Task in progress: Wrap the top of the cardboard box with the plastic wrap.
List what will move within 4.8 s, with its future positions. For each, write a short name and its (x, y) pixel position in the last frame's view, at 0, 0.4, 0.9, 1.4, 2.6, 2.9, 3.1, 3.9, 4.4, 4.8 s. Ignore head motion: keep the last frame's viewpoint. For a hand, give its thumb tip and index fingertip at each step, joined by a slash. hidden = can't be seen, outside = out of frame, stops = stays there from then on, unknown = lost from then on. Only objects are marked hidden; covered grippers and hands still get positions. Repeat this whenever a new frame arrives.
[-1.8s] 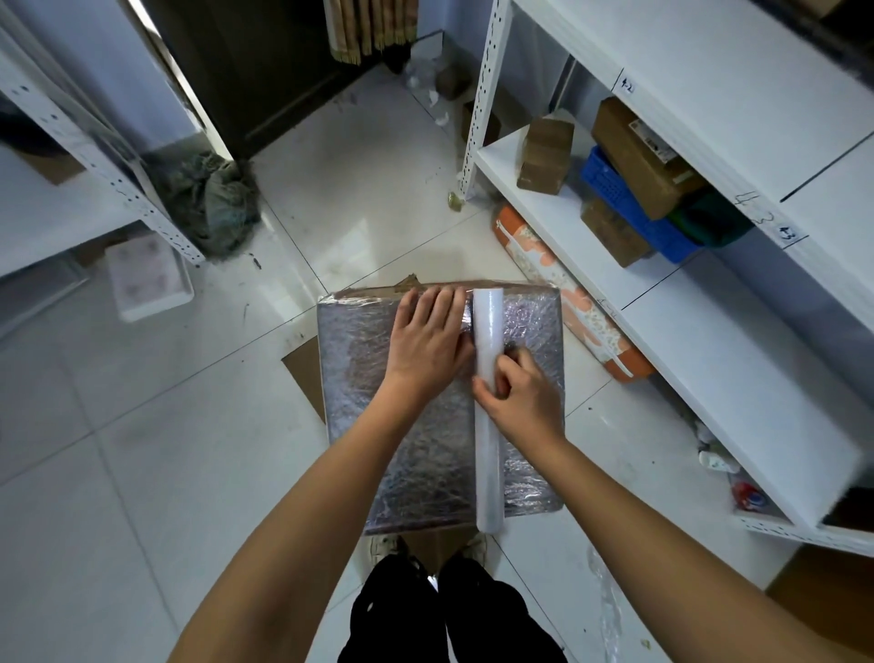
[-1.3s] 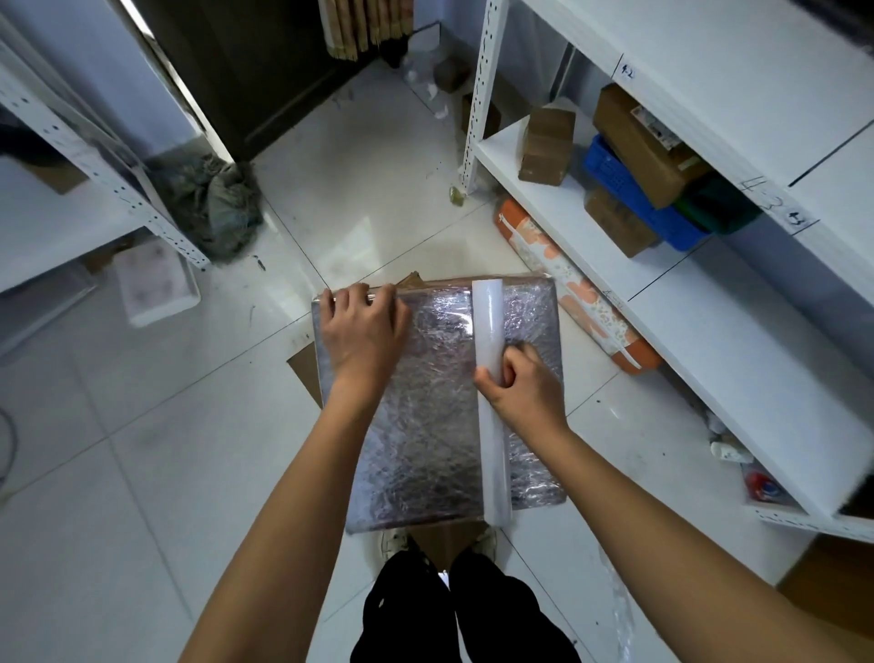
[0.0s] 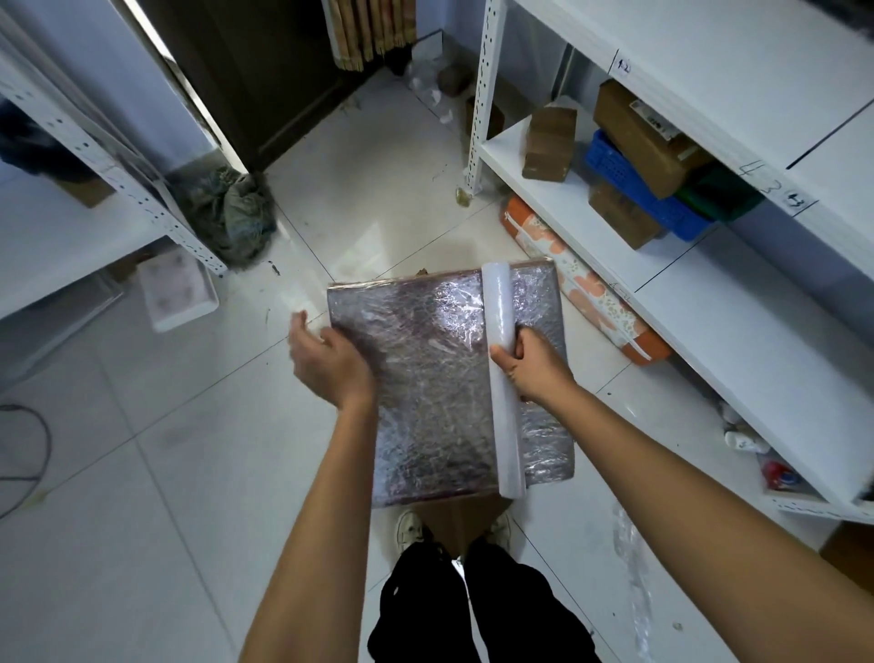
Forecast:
roll of plastic wrap: (504, 380) (505, 374) (513, 374) (520, 374) (522, 375) (530, 366) (528, 361) (533, 357) (547, 363) (550, 382)
left hand: (321, 328)/(303, 311) (473, 372)/(457, 334) (491, 396)/(479, 352) (495, 411)/(483, 370) (441, 428)/(426, 392) (444, 420)/(427, 384) (490, 396)/(477, 358) (512, 385)/(498, 351) (526, 430)/(515, 389) (522, 418)/(516, 372)
right hand: (488, 342)/(506, 346) (481, 357)/(517, 337) (495, 370)/(521, 362) (507, 371)/(527, 360) (504, 397)/(556, 359) (516, 386)/(561, 360) (516, 382)/(554, 358) (517, 381)/(553, 361) (531, 394)/(560, 383) (532, 411)/(559, 398)

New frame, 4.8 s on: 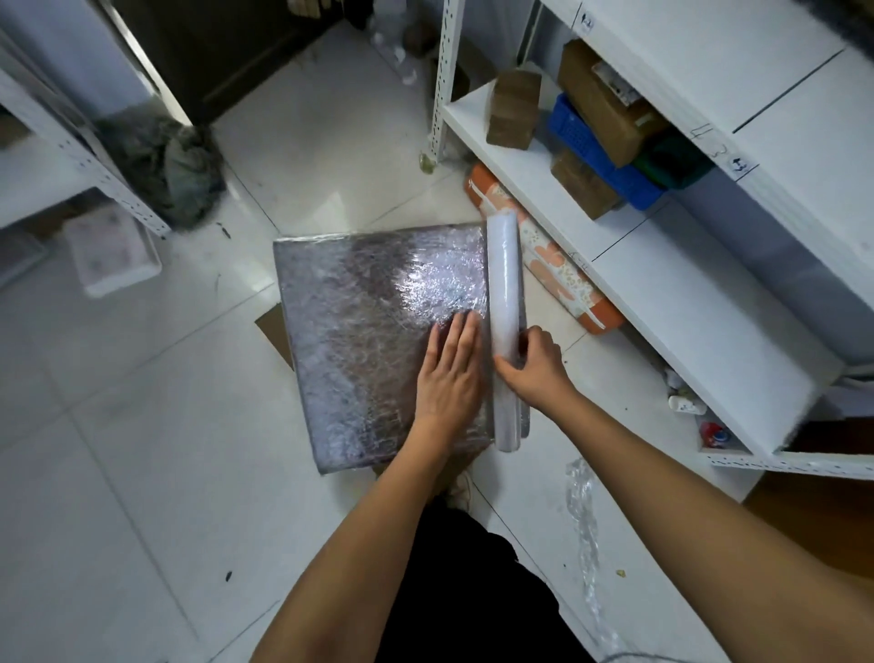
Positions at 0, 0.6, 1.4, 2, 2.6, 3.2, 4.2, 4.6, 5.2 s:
cardboard box covered in plastic film: (404, 343) (412, 338) (424, 329) (423, 334) (414, 351) (395, 339) (394, 327) (386, 316) (389, 320)
roll of plastic wrap: (505, 331) (506, 327) (515, 324) (524, 330) (520, 348) (503, 337) (516, 321) (516, 307) (521, 308)
left hand: (477, 365)/(472, 319) (478, 337)/(470, 299) (482, 273)/(469, 239) (494, 267)/(483, 228) (437, 254)/(418, 234) (424, 232)/(410, 212) (494, 368)/(485, 328) (490, 379)/(484, 338) (510, 388)/(504, 345)
right hand: (488, 359)/(514, 347) (481, 314)/(519, 279) (499, 311)/(521, 281) (502, 319)/(525, 293) (497, 334)/(522, 308) (474, 306)/(508, 292) (508, 290)/(508, 283) (511, 274)/(509, 277) (514, 282)/(518, 289)

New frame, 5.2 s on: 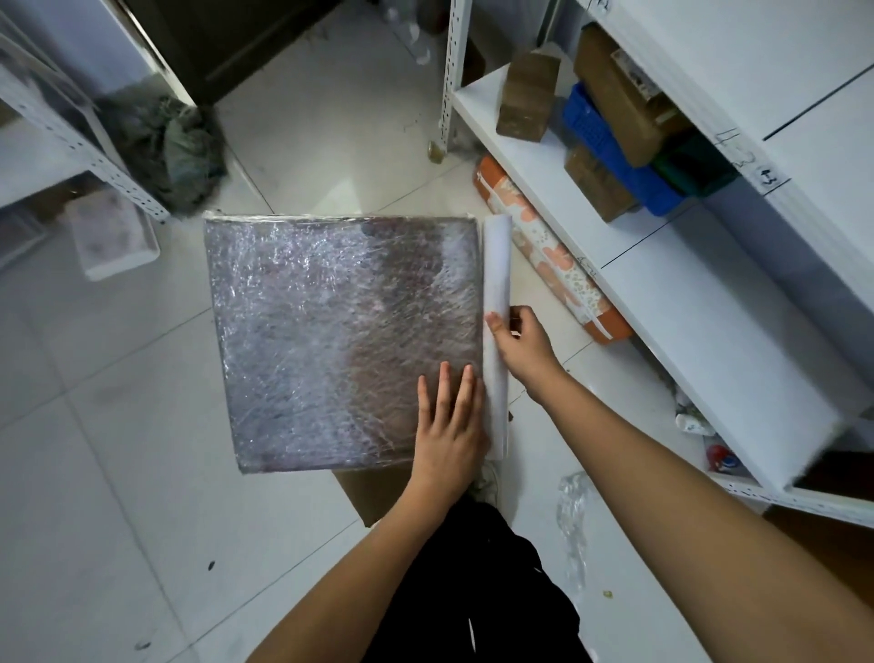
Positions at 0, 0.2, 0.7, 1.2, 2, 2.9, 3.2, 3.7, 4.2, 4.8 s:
cardboard box covered in plastic film: (350, 343) (341, 341) (349, 323) (361, 298) (351, 310) (375, 365) (354, 379) (357, 373) (384, 324) (392, 293)
roll of plastic wrap: (496, 336) (486, 337) (484, 320) (492, 292) (475, 299) (432, 316) (404, 338) (411, 333) (407, 319) (424, 292)
left hand: (478, 425)/(474, 376) (464, 378)/(400, 338) (469, 325)/(396, 302) (473, 292)/(391, 266) (463, 307)/(380, 279) (423, 335)/(327, 367) (385, 341)/(271, 371) (321, 281)/(228, 286) (294, 269)/(227, 268) (315, 256)/(257, 261)
right hand: (488, 309)/(496, 315) (481, 309)/(486, 314) (462, 296)/(462, 293) (470, 271)/(472, 268) (455, 284)/(447, 275) (398, 321)/(383, 295) (368, 340)/(368, 312) (367, 324)/(367, 305) (315, 290)/(320, 249) (355, 245)/(339, 234)

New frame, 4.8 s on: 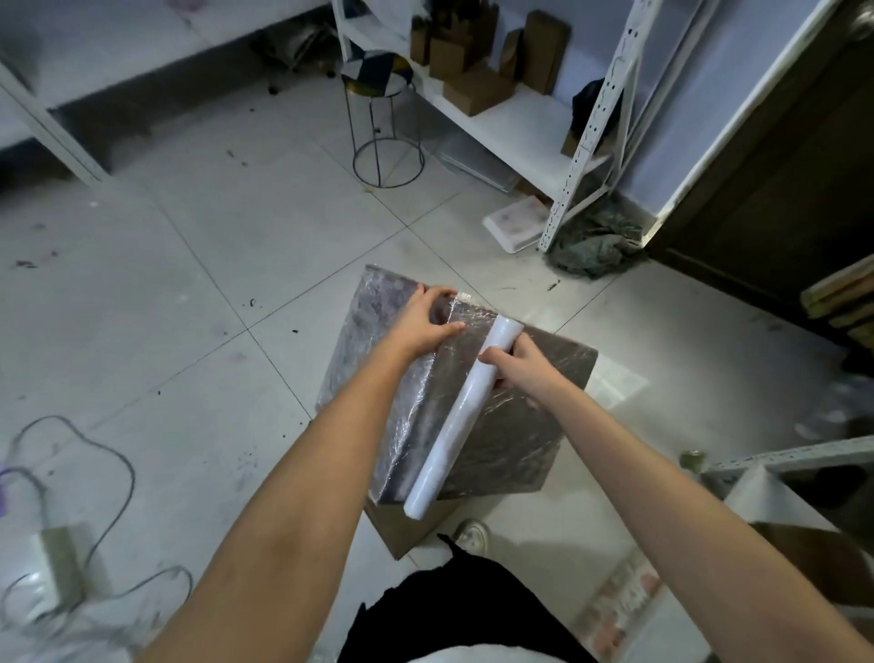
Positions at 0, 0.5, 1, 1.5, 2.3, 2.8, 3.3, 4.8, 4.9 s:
cardboard box covered in plastic film: (455, 390) (437, 392) (432, 395) (438, 393) (457, 373) (456, 370) (440, 372) (400, 381) (397, 384)
roll of plastic wrap: (462, 416) (453, 426) (448, 430) (435, 427) (447, 393) (435, 391) (419, 397) (379, 396) (376, 401)
left hand: (465, 329)/(455, 296) (444, 324)/(432, 306) (440, 328)/(430, 311) (434, 330)/(408, 313) (415, 317)/(385, 292) (419, 338)/(409, 301) (412, 347)/(411, 313) (315, 378)/(278, 371) (311, 383)/(274, 378)
right hand: (481, 354)/(493, 345) (447, 332)/(475, 345) (447, 337)/(474, 363) (443, 347)/(480, 306) (448, 318)/(459, 295) (441, 321)/(442, 295) (421, 331)/(417, 303) (355, 365)/(391, 314) (351, 369)/(386, 317)

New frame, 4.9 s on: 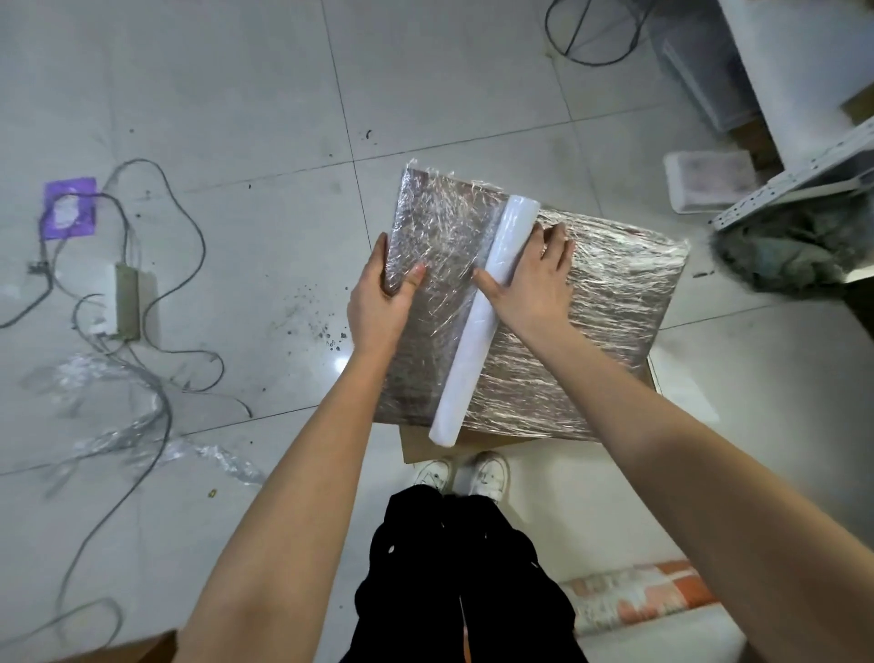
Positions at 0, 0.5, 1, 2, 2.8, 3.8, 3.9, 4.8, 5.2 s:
cardboard box covered in plastic film: (519, 314) (556, 301) (515, 292) (512, 292) (512, 300) (509, 292) stops
roll of plastic wrap: (483, 320) (519, 309) (476, 302) (476, 298) (475, 310) (489, 298) (490, 297) (507, 299) (509, 304)
left hand: (422, 261)/(380, 232) (457, 262)/(417, 233) (413, 262)/(380, 241) (415, 344)/(399, 309) (447, 339)/(446, 304) (445, 326)/(446, 287) (445, 325)/(445, 286) (492, 245)/(487, 201) (496, 244)/(480, 193)
right hand: (475, 267)/(548, 222) (510, 266)/(581, 217) (463, 261)/(514, 217) (465, 255)/(515, 213) (464, 275)/(512, 255) (474, 286)/(510, 260) (464, 289)/(511, 266) (497, 289)/(512, 289) (500, 293)/(513, 290)

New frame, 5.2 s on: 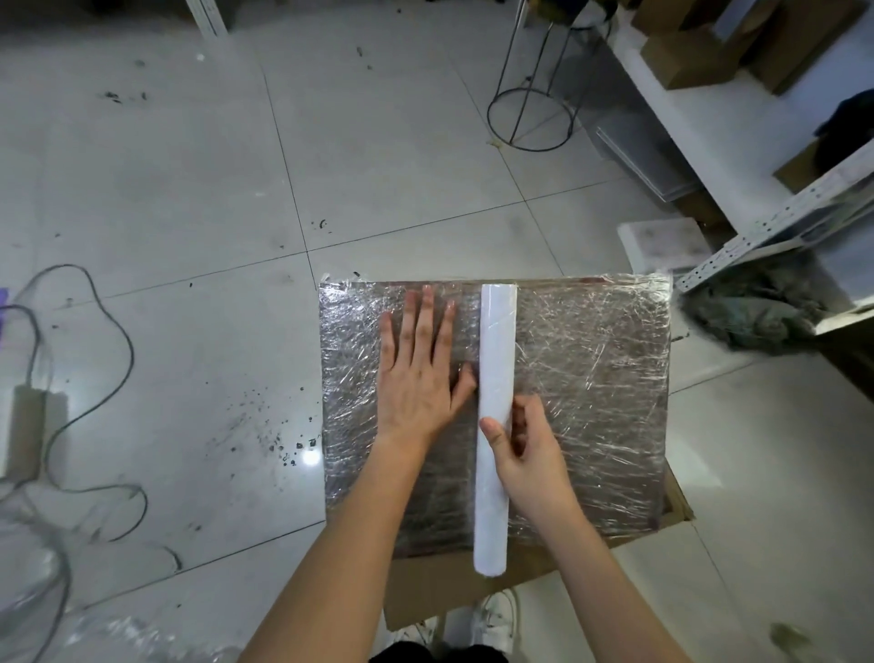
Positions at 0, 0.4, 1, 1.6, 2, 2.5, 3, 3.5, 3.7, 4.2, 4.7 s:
cardboard box covered in plastic film: (494, 413) (495, 409) (495, 410) (495, 408) (497, 415) (501, 413) (501, 405) (504, 398) (501, 395) (501, 399) (491, 408)
roll of plastic wrap: (494, 429) (494, 426) (519, 424) (526, 422) (526, 430) (526, 428) (524, 415) (523, 406) (524, 406) (524, 407) (526, 420)
left hand: (468, 353)/(442, 293) (466, 350)/(443, 289) (473, 347)/(441, 289) (502, 350)/(488, 298) (484, 402)/(478, 346) (496, 438)/(486, 387) (480, 469)/(461, 412) (490, 478)/(480, 425) (494, 482)/(490, 431) (412, 473)/(390, 423) (481, 405)/(470, 355)
right hand: (481, 416)/(497, 410) (470, 385)/(517, 373) (509, 380)/(535, 367) (521, 378)/(534, 371) (526, 388)/(535, 380) (528, 386)/(538, 378) (524, 373)/(536, 365) (523, 364)/(533, 355) (525, 364)/(534, 355) (528, 369)/(532, 356) (493, 400)/(534, 364)

